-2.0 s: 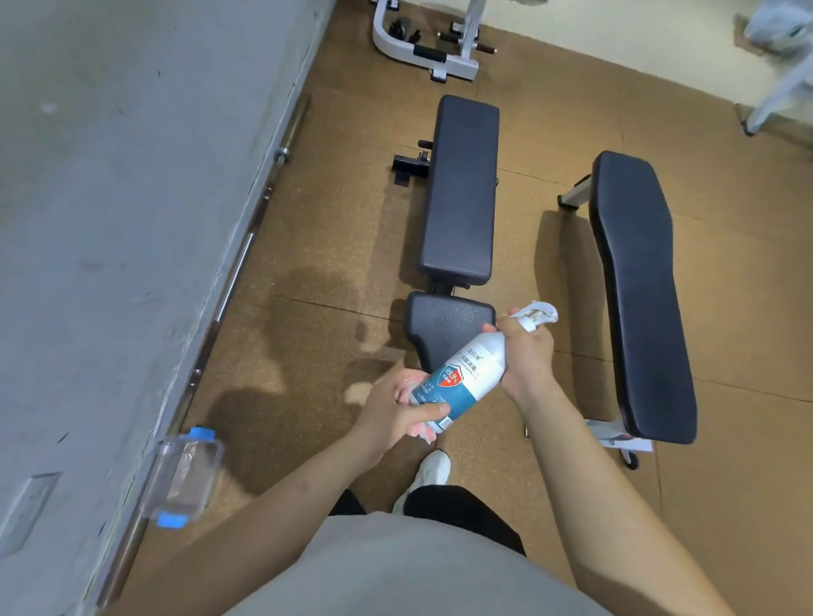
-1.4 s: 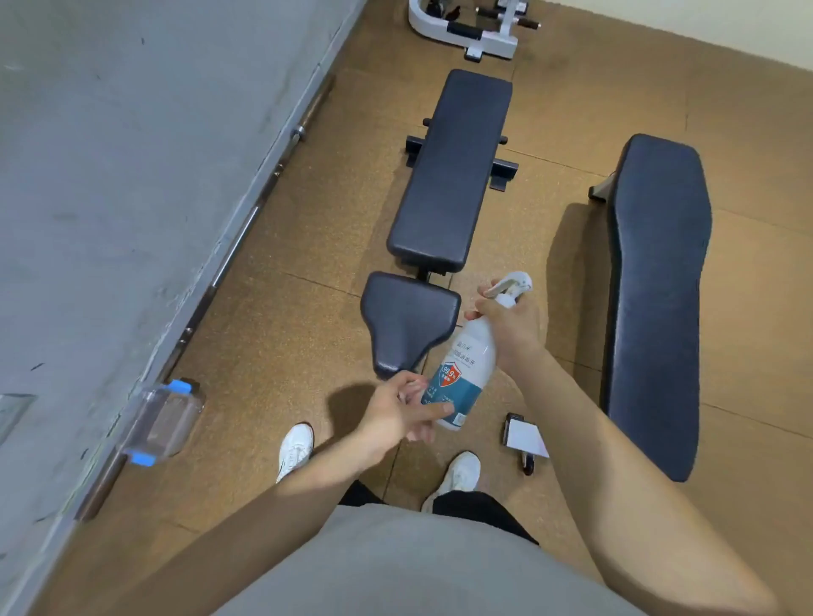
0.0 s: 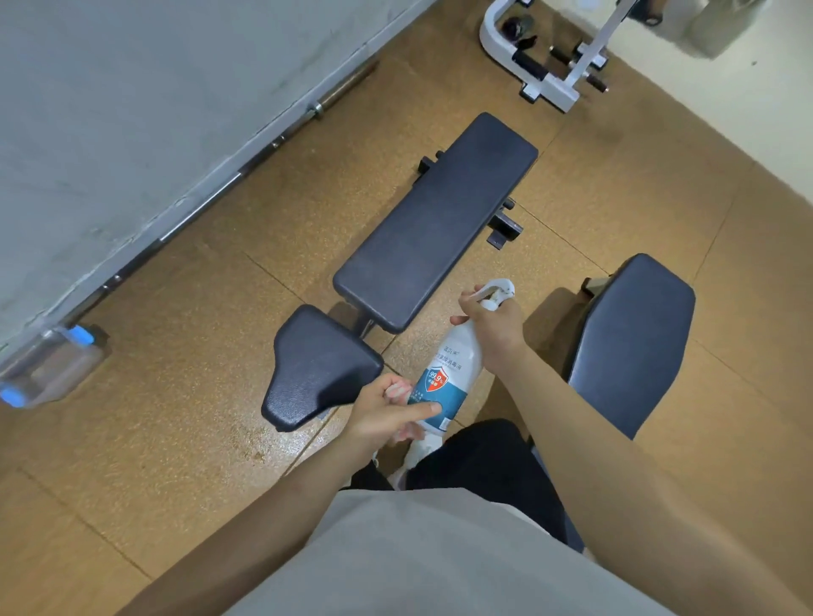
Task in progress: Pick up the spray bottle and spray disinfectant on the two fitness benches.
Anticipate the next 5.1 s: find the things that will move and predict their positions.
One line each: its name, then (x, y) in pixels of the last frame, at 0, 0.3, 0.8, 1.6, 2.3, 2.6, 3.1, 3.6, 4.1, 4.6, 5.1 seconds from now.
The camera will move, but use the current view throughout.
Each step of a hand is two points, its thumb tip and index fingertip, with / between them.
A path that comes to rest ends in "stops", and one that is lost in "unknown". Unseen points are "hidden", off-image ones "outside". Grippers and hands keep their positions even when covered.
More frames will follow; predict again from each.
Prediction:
white spray bottle with teal label: (455, 362) (484, 314) (535, 243) (608, 129) (637, 121) (603, 158) (539, 214) (493, 289) (493, 276) (542, 215) (597, 178)
small pink cloth: (400, 401) (437, 351) (505, 280) (584, 153) (611, 151) (588, 194) (538, 249) (508, 320) (507, 306) (543, 245) (587, 201)
left hand: (439, 415)/(415, 397) (471, 360)/(447, 350) (539, 278)/(510, 277) (620, 146)/(587, 151) (650, 136)/(606, 149) (624, 181)/(592, 190) (569, 225)/(534, 232) (520, 285)/(494, 301) (522, 274)/(496, 287) (567, 218)/(539, 228) (617, 182)/(590, 189)
right hand: (461, 302)/(473, 298) (482, 259)/(492, 258) (519, 194)/(528, 196) (596, 96)/(605, 94) (626, 80)/(633, 85) (578, 113)/(584, 114) (492, 195)/(495, 190) (452, 299)/(444, 293) (443, 287)/(440, 276) (491, 202)/(489, 193) (556, 149)/(562, 142)

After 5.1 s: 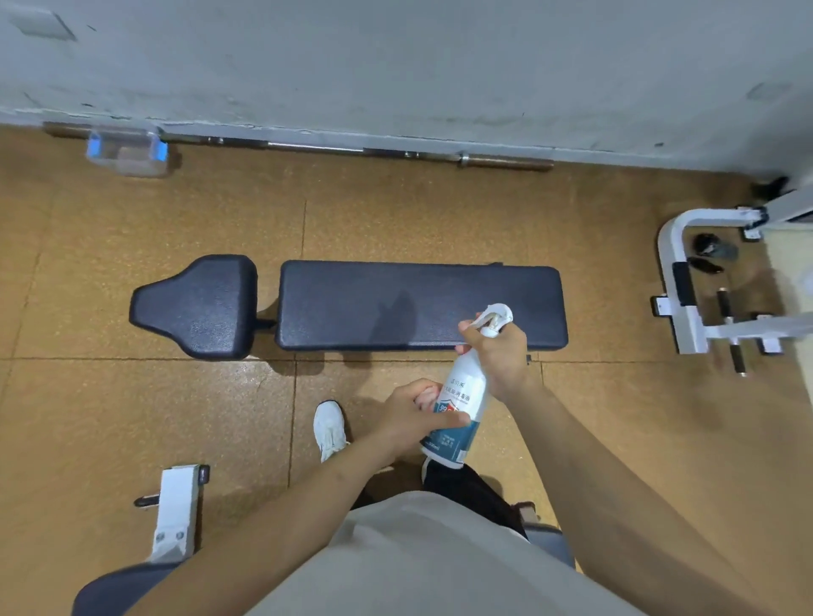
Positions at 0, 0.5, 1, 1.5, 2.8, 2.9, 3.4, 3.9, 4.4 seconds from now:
white spray bottle with teal label: (464, 391) (560, 425) (569, 435) (436, 399) (347, 379) (389, 382) (585, 417) (671, 421) outside
small pink cloth: (427, 399) (526, 409) (533, 419) (399, 401) (306, 391) (347, 391) (551, 402) (637, 395) (812, 416)
left hand: (466, 414)/(450, 395) (561, 443)/(543, 408) (565, 456)/(549, 424) (437, 414)/(420, 394) (346, 401)/(328, 381) (386, 407)/(368, 387) (591, 437)/(564, 405) (673, 434)/(646, 399) outside
right hand: (460, 328)/(472, 328) (589, 370)/(597, 381) (596, 381)/(607, 392) (439, 334)/(456, 337) (340, 312)/(357, 313) (388, 317)/(403, 314) (604, 356)/(618, 367) (707, 374)/(716, 386) outside

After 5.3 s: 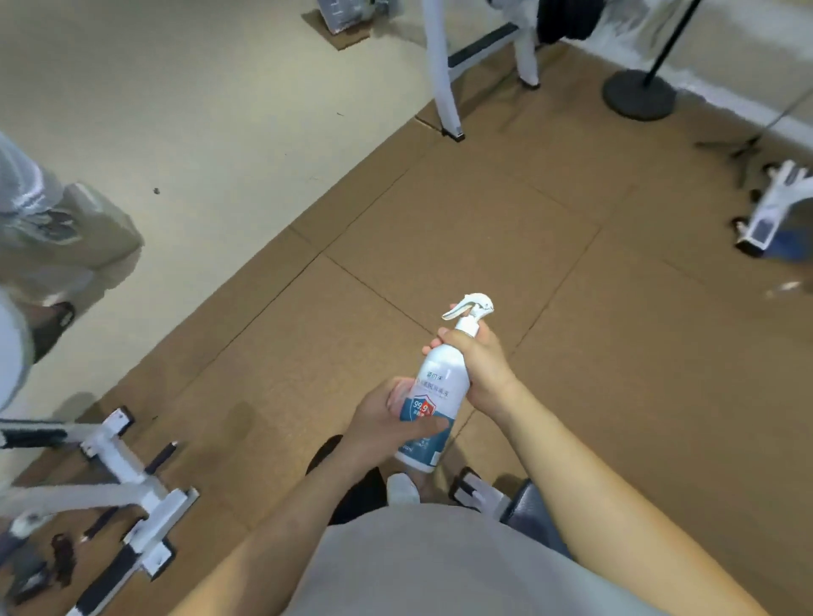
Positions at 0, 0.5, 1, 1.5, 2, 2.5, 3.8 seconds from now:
white spray bottle with teal label: (440, 386) (565, 315) (675, 392) (792, 562) outside outside (799, 453)
small pink cloth: (399, 398) (531, 287) (663, 345) (800, 500) outside outside outside
left hand: (447, 426)/(425, 396) (552, 318)/(543, 304) (634, 368)/(651, 362) (759, 503)/(791, 518) (806, 544)/outside outside outside
right hand: (438, 336)/(446, 325) (602, 297)/(610, 299) (721, 419)/(728, 435) outside outside outside (767, 492)/(740, 492)

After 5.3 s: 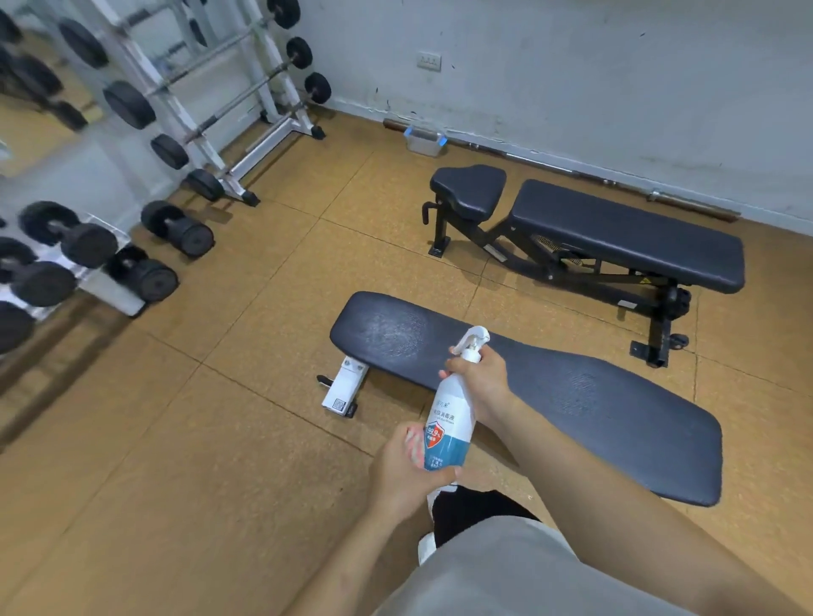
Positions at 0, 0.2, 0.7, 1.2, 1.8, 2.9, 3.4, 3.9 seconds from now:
white spray bottle with teal label: (451, 414) (413, 384) (364, 372) (335, 407) (492, 455) (749, 579) (621, 514) (424, 420)
small pink cloth: (415, 446) (377, 411) (326, 392) (296, 416) (451, 458) (694, 538) (572, 487) (378, 418)
left hand: (464, 477)/(428, 438) (420, 442)/(389, 410) (360, 421)/(339, 396) (315, 454)/(313, 418) (472, 502)/(463, 460) (716, 612)/(700, 547) (587, 547)/(585, 496) (394, 457)/(395, 416)
right hand: (446, 366)/(453, 356) (413, 341)/(422, 333) (369, 336)/(378, 328) (355, 369)/(365, 362) (514, 406)/(526, 411) (812, 564)/outside (675, 487)/(682, 491) (458, 376)/(467, 379)

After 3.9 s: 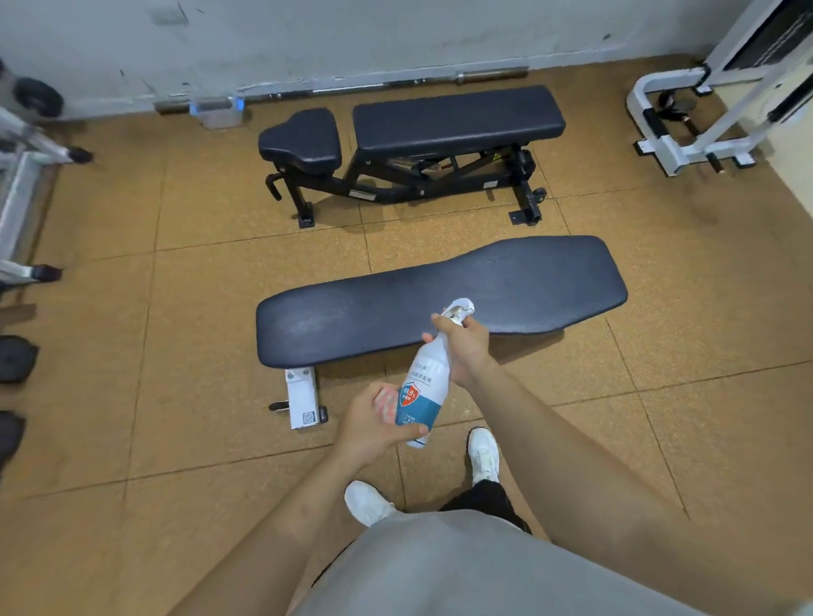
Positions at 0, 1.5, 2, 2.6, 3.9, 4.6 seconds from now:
white spray bottle with teal label: (427, 377) (17, 253) outside outside outside (189, 47)
small pink cloth: (386, 404) (14, 308) outside outside (126, 17) (172, 50)
left hand: (425, 426)/(399, 391) (19, 296)/(9, 285) outside outside (117, 1)/(118, 6) (163, 26)/(167, 27)
right hand: (431, 319)/(440, 317) outside/(30, 234) outside outside outside (182, 49)/(195, 47)

